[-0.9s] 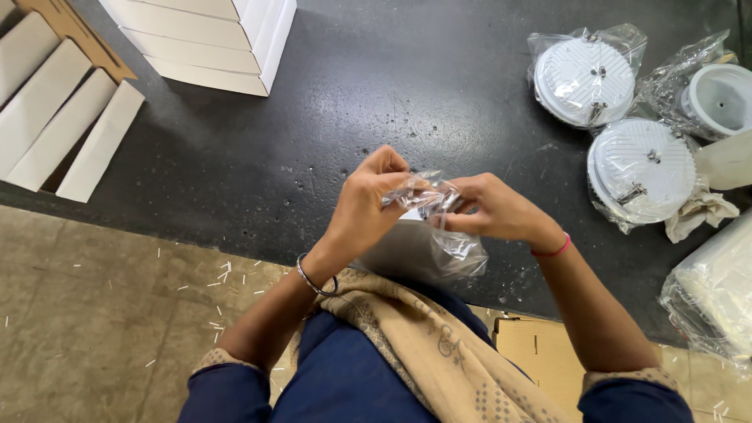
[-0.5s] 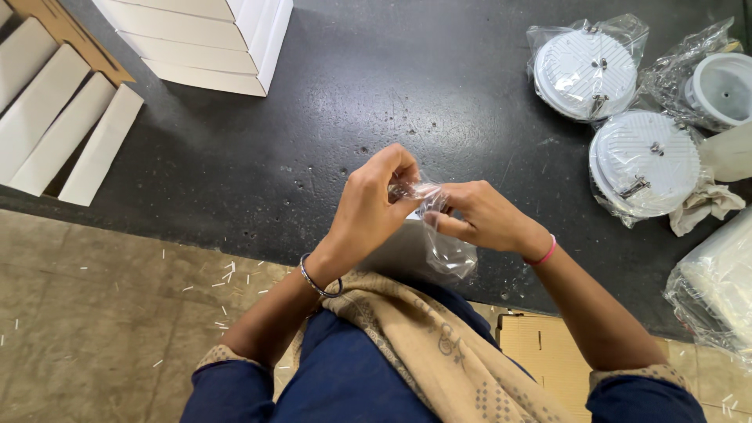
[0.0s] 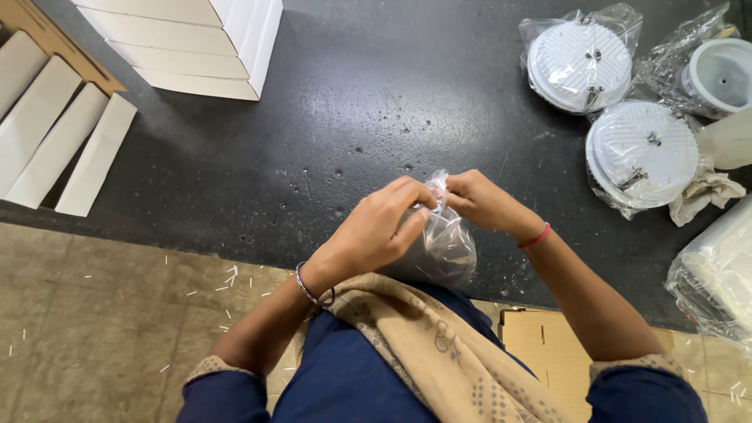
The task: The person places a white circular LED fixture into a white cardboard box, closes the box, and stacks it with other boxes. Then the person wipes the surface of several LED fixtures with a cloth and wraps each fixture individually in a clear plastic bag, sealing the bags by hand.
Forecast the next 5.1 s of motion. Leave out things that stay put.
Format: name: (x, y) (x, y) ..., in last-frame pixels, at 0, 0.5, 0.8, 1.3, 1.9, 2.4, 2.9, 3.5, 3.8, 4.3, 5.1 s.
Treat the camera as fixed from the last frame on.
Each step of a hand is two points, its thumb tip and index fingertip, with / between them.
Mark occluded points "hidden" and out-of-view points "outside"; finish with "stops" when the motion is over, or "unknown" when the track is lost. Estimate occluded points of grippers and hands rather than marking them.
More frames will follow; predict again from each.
round white LED fixture in clear plastic wrap: (414, 244) (418, 245) (407, 245) (409, 242) (422, 239) (622, 102) (656, 115) stops
empty clear plastic bag: hidden hidden hidden hidden hidden hidden hidden hidden hidden (585, 285) (404, 222)
left hand: (426, 213)/(431, 203) (437, 211)/(426, 197) (432, 215)/(439, 193) (403, 213)/(426, 212) (400, 196)/(429, 193) (364, 193)/(361, 151) (399, 224)/(408, 195) (525, 283)/(547, 261) (521, 289)/(536, 268) (530, 328)/(573, 247) (419, 176)/(408, 149)
right hand: (435, 197)/(432, 200) (438, 194)/(433, 209) (434, 196)/(427, 208) (433, 201)/(421, 205) (430, 223)/(420, 194) (628, 142)/(636, 151) (618, 189)/(621, 181) (697, 278)/(751, 282) (707, 273)/(740, 267) (564, 296)/(560, 279) (456, 151)/(457, 146)

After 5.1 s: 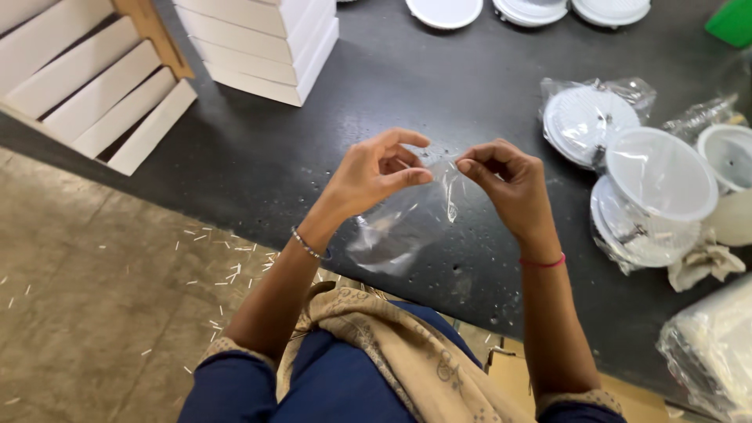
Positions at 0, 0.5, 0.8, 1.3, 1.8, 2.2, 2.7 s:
empty clear plastic bag: (405, 221) (378, 208) (416, 179) (382, 159) (401, 190) (395, 181) (390, 176)
left hand: (426, 178)/(420, 156) (415, 142)/(386, 127) (359, 144)/(354, 133) (330, 87)/(336, 85) (351, 129)/(347, 121) (330, 112)/(325, 119) (319, 98)/(324, 110)
right hand: (463, 164)/(465, 161) (431, 106)/(435, 109) (503, 73)/(506, 74) (465, 131)/(480, 121) (452, 103)/(451, 99) (455, 112)/(453, 114) (469, 109)/(457, 119)

